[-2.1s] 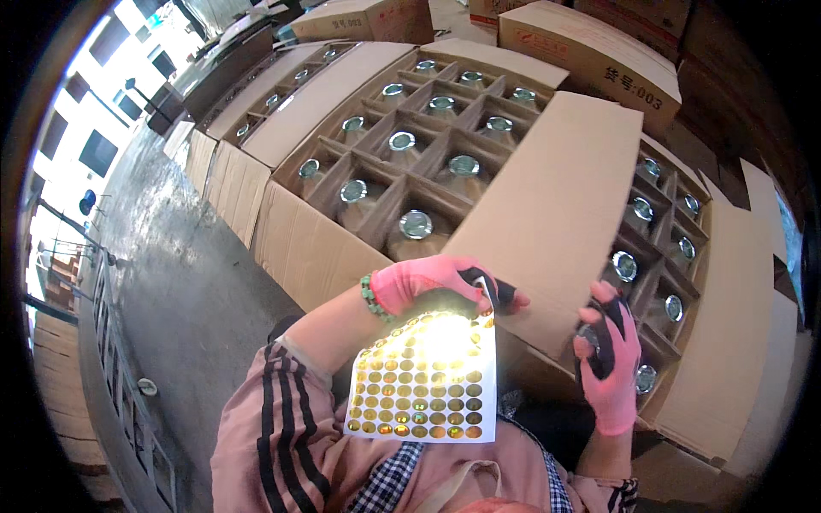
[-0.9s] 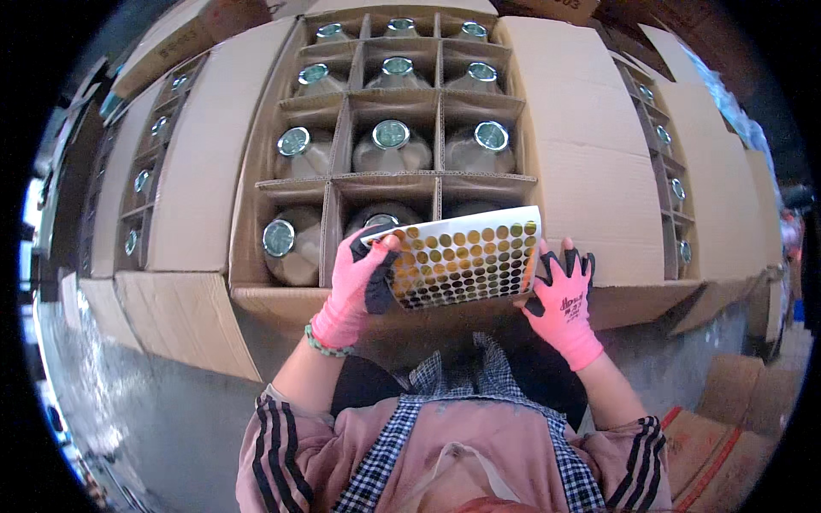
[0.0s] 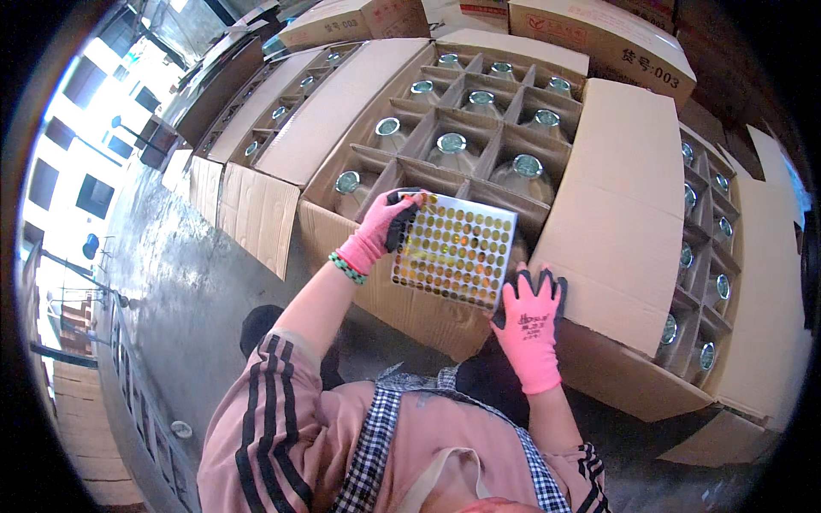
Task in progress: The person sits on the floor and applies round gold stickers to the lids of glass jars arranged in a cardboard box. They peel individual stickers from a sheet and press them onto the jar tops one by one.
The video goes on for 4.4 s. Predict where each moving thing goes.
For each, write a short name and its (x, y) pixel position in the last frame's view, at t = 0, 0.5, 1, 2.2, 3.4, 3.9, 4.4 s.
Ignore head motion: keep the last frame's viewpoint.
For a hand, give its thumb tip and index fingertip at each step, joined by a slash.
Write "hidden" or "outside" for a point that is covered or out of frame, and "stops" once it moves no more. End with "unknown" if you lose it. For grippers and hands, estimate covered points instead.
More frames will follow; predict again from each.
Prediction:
sheet of round gold stickers: (453, 253) (388, 249) (358, 251) (376, 272) (369, 263) (378, 289) (380, 258)
left hand: (418, 195)/(427, 194) (364, 215)/(380, 215) (349, 235)/(367, 244) (364, 270)/(371, 267) (368, 255)/(376, 259) (372, 266)/(380, 268) (371, 253)/(383, 256)
right hand: (493, 319)/(508, 289) (516, 318)/(534, 295) (367, 262)/(381, 260) (378, 291)/(387, 280) (387, 270)/(384, 256) (510, 267)/(512, 254) (383, 259)/(395, 244)

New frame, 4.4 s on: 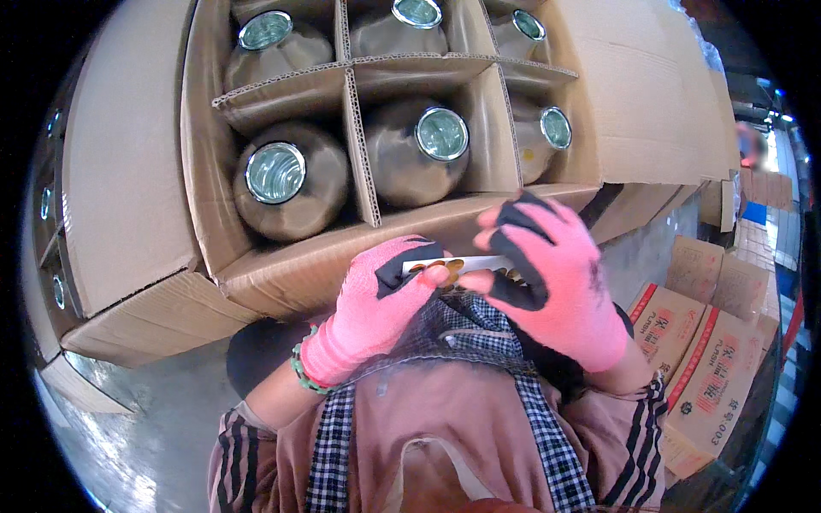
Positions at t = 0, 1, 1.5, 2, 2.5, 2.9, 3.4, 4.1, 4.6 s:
sheet of round gold stickers: (472, 269) (449, 272) (488, 299) (490, 288) (490, 296) (493, 291) (450, 265) (442, 279) (444, 290)
round gold sticker: hidden hidden hidden hidden hidden hidden hidden (431, 261) (412, 274)
left hand: (442, 273)/(443, 256) (430, 262)/(435, 254) (469, 288)/(461, 279) (461, 280)/(453, 271) (462, 288)/(455, 276) (460, 283)/(455, 273) (437, 273)/(438, 254) (423, 266)/(430, 258) (422, 272)/(424, 254)
right hand: (487, 269)/(499, 236) (476, 272)/(475, 259) (438, 169)/(437, 158) (433, 152)/(433, 139) (436, 161)/(426, 148) (434, 143)/(419, 110) (472, 272)/(476, 241) (454, 271)/(451, 248) (459, 277)/(457, 245)

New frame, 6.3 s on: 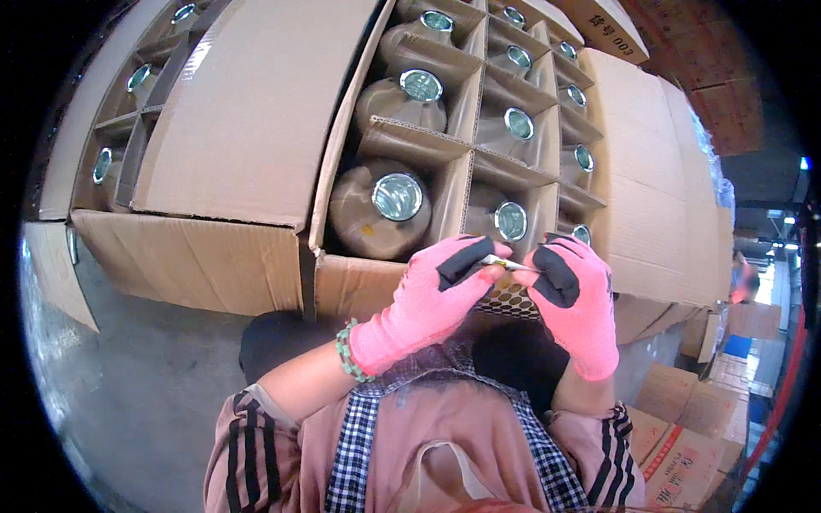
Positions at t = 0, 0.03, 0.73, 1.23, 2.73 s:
sheet of round gold stickers: (507, 290) (503, 292) (514, 284) (514, 277) (537, 270)
left hand: (496, 273)/(497, 260) (495, 272)/(497, 260) (507, 274)/(502, 263) (500, 275)/(499, 260) (500, 247)/(497, 236)
right hand: (519, 278)/(534, 268) (517, 276)/(531, 266) (526, 289)/(537, 269) (522, 270)/(529, 256) (552, 171)/(549, 154)

